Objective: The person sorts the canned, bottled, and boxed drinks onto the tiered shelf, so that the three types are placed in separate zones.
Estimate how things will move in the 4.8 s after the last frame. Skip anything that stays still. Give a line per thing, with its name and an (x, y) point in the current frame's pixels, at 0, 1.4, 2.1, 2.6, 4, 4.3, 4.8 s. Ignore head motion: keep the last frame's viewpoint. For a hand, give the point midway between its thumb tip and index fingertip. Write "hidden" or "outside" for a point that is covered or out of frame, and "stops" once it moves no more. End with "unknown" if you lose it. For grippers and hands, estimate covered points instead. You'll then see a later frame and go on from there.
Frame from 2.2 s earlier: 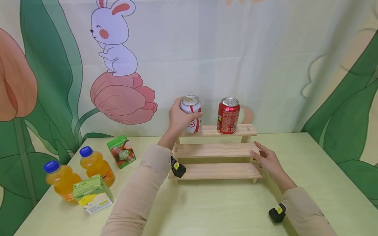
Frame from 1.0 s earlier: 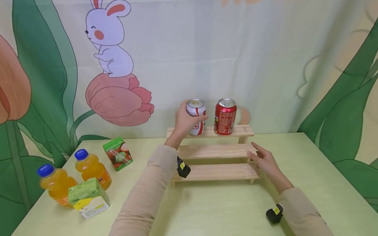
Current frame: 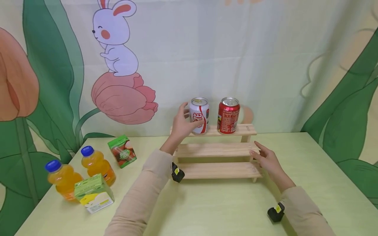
left hand: (195, 111) (189, 120) (184, 128) (177, 133) (161, 141) (157, 143) (153, 148)

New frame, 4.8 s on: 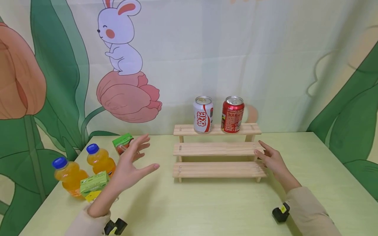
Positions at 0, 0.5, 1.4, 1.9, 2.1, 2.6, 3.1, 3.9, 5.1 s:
green and yellow juice carton: (96, 187) (96, 187) (96, 187) (96, 187) (96, 187) (96, 187) (96, 187) (102, 189) (105, 185)
left hand: (157, 147) (150, 153) (138, 160) (125, 161) (122, 162) (110, 164) (98, 170) (99, 178) (100, 174)

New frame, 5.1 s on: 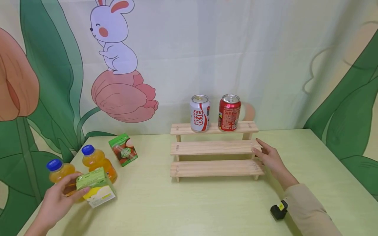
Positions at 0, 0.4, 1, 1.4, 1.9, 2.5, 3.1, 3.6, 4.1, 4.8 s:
green and yellow juice carton: (96, 187) (97, 185) (96, 177) (96, 174) (104, 169) (118, 162) (128, 156) (136, 153) (142, 148) (152, 145)
left hand: (96, 176) (98, 174) (95, 165) (96, 163) (104, 159) (116, 153) (127, 148) (133, 145) (139, 141) (149, 139)

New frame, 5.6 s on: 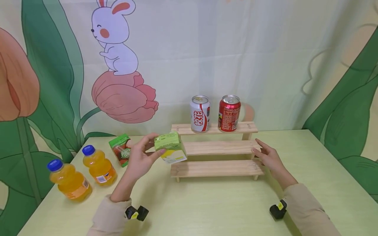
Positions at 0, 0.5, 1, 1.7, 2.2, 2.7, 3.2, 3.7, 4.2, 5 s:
green and yellow juice carton: (171, 148) (179, 149) (186, 149) (194, 147) (199, 146) (205, 141) (211, 139) (217, 136) (224, 136) (234, 138)
left hand: (165, 142) (174, 142) (180, 141) (189, 140) (194, 139) (199, 134) (203, 131) (208, 130) (215, 130) (226, 129)

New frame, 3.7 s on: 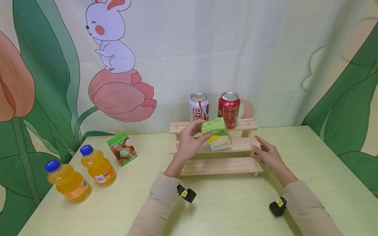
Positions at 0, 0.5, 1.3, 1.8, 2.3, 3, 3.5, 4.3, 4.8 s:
green and yellow juice carton: (216, 134) (224, 134) (233, 135) stops
left hand: (208, 128) (214, 127) (225, 126) (226, 124) (224, 126) (223, 126) (220, 129) (213, 135) (207, 137)

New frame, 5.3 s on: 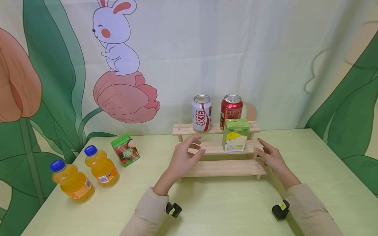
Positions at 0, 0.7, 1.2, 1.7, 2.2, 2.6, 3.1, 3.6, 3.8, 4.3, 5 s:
left hand: (202, 142) (190, 142) (181, 140) (171, 139) (161, 138) (148, 137) (134, 136) (128, 136) stops

